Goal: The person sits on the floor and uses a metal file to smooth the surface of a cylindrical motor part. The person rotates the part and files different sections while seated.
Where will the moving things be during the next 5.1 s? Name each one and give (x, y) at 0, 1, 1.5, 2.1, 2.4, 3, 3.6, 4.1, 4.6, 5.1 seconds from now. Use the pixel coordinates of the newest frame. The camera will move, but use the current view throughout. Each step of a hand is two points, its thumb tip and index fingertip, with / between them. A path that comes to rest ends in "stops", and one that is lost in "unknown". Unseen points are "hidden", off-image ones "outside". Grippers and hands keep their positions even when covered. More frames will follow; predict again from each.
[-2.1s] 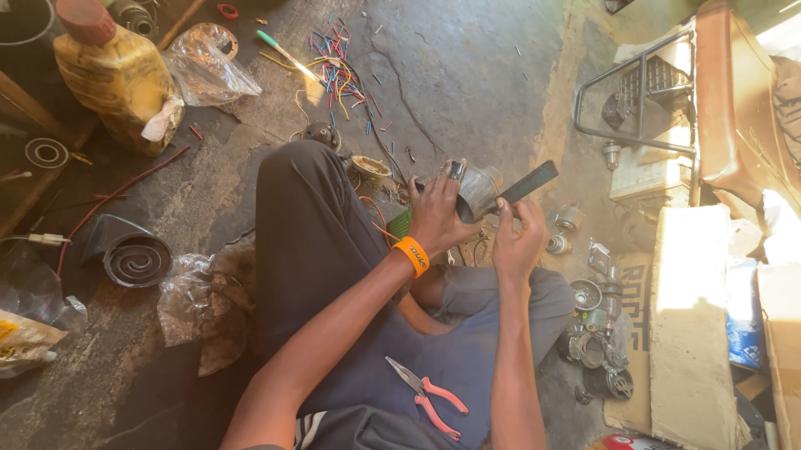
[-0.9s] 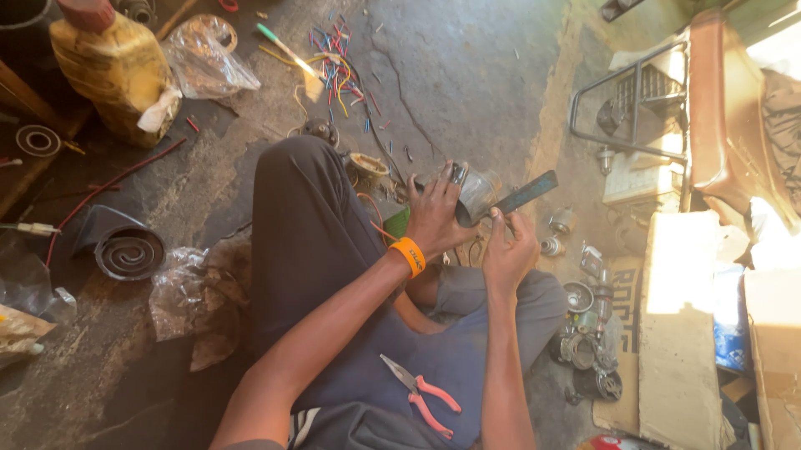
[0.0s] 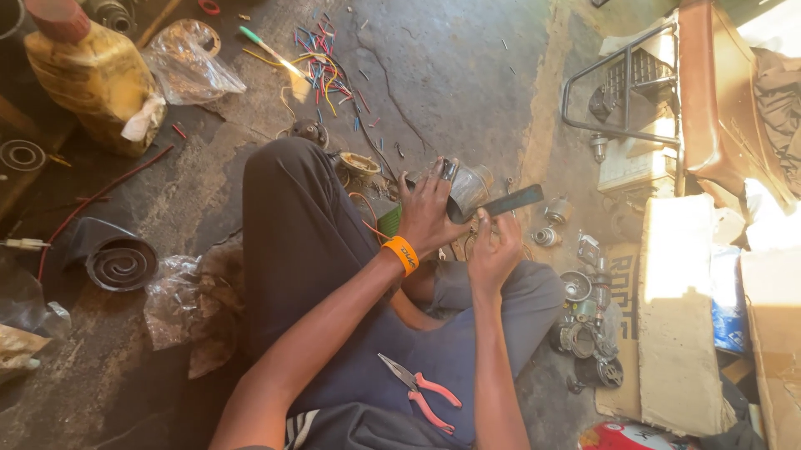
flat metal file blade: (507, 204) (506, 209) (526, 200) (527, 195) (520, 191) (517, 191) (515, 189) (520, 192) (523, 189) (522, 186)
right hand: (483, 213)/(485, 211) (474, 215)/(475, 211) (492, 204)/(497, 199) (498, 199)/(501, 193) stops

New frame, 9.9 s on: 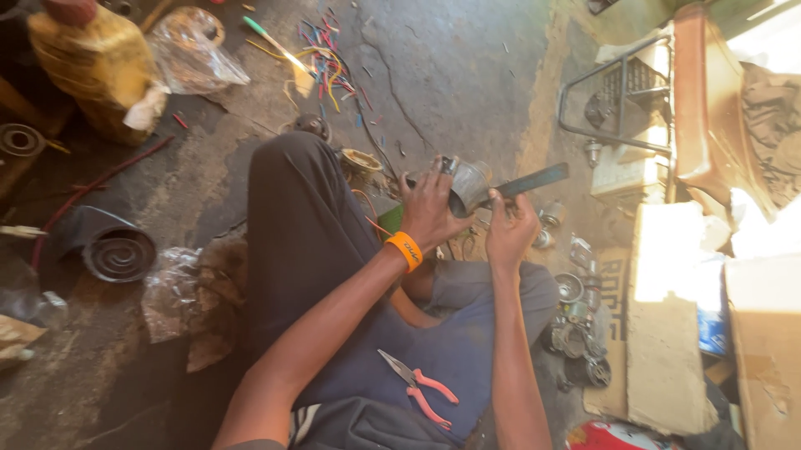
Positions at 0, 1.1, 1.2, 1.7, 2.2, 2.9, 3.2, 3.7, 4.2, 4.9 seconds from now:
flat metal file blade: (526, 185) (521, 182) (517, 193) (518, 183) (521, 196) (502, 183) (516, 197) (525, 189) (521, 194) (514, 193)
cylindrical metal motor housing: (466, 186) (465, 188) (465, 189) (464, 186) (463, 189) (454, 184) (459, 178) (451, 167) stops
left hand: (472, 219)/(451, 161) (468, 220)/(449, 168) (469, 222)/(451, 162) (469, 219)/(450, 159) (470, 221)/(449, 161) (461, 217)/(436, 157) (468, 212)/(447, 157) (456, 200)/(431, 169) (458, 200)/(430, 168) (456, 200)/(425, 164)
right hand: (495, 195)/(498, 196) (493, 192)/(498, 196) (493, 192)/(497, 195) (493, 189)/(498, 190) (496, 190)/(496, 188) (489, 187)/(492, 185) (487, 195)/(488, 208) (493, 192)/(490, 195) (491, 199)/(486, 198) (484, 198)/(479, 196)

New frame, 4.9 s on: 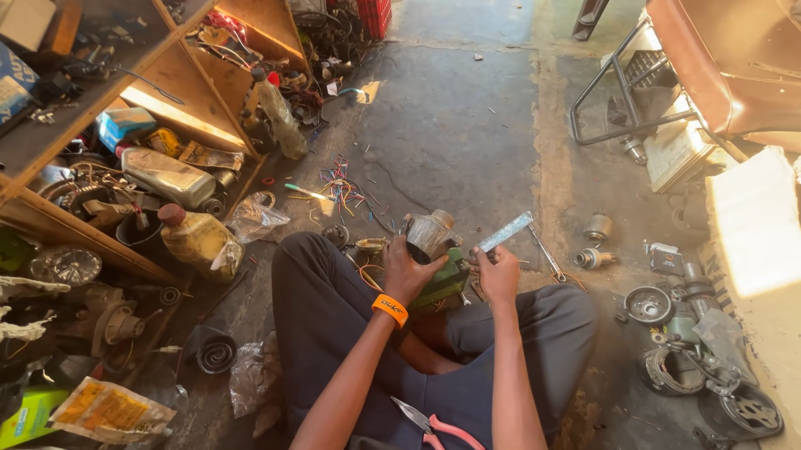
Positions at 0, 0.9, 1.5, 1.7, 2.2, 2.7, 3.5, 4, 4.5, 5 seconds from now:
flat metal file blade: (504, 234) (501, 235) (503, 264) (505, 273) (506, 273) (504, 275) (473, 248) (458, 249) (474, 257) (464, 255)
left hand: (446, 258)/(411, 239) (448, 275)/(423, 233) (447, 275)/(420, 218) (449, 275)/(424, 221) (444, 255)/(422, 224) (441, 252)/(422, 229) (447, 266)/(422, 227) (444, 256)/(420, 242) (445, 264)/(421, 244) (445, 254)/(420, 237)
right hand: (477, 248)/(475, 248) (474, 249)/(473, 250) (478, 252)/(479, 247) (474, 261)/(474, 256) (474, 261)/(475, 257) (469, 266)/(471, 260) (443, 248)/(448, 243) (436, 245)/(446, 244) (446, 251)/(451, 249) (439, 245)/(446, 241)

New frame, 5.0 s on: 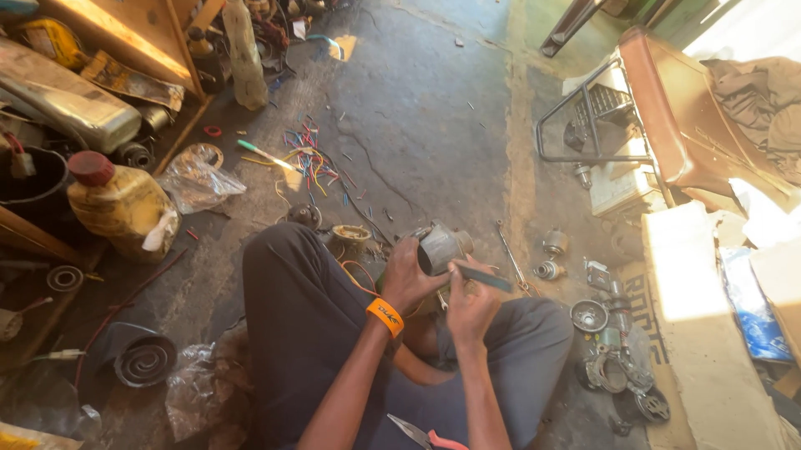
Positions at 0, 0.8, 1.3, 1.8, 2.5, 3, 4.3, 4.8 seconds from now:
flat metal file blade: (482, 278) (496, 270) (488, 274) (480, 275) (491, 266) (514, 285) (496, 288) (496, 288)
right hand: (456, 263)/(459, 259) (464, 262)/(466, 264) (459, 271)/(460, 265) (456, 271)/(459, 268) (466, 256)/(472, 270) (483, 276)/(478, 283) (465, 284)/(460, 285) (465, 283)/(459, 286)

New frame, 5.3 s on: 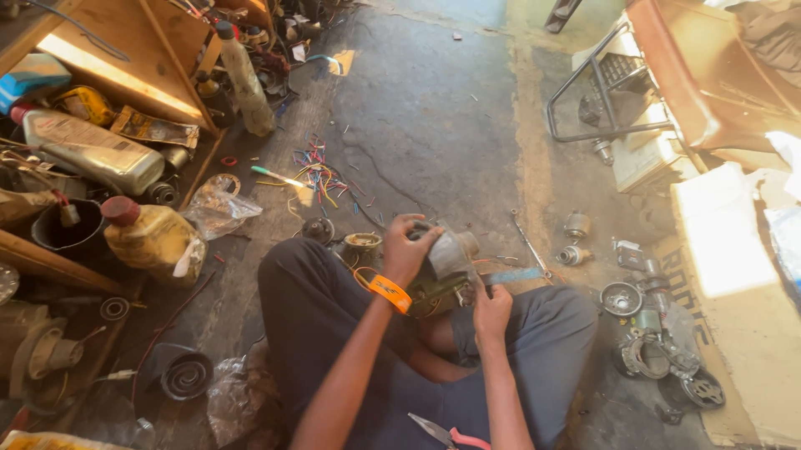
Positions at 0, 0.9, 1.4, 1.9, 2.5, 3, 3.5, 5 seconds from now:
flat metal file blade: (511, 276) (514, 278) (517, 276) (514, 277) (511, 277) (510, 275) (511, 277) (473, 295)
cylindrical metal motor housing: (449, 252) (457, 264) (458, 265) (453, 267) (429, 260) stops
left hand: (439, 231)/(428, 228) (440, 238)/(425, 217) (444, 240)/(430, 216) (442, 241)/(432, 216) (390, 225)/(402, 207) (392, 214)/(405, 208) (394, 214)/(404, 212) (416, 221)/(416, 215)
right hand: (477, 278)/(472, 284) (481, 279)/(478, 279) (480, 280)/(478, 278) (480, 281)/(477, 272) (479, 279)/(473, 279) (477, 279)/(473, 281) (480, 279)/(475, 281) (468, 295)/(464, 281)

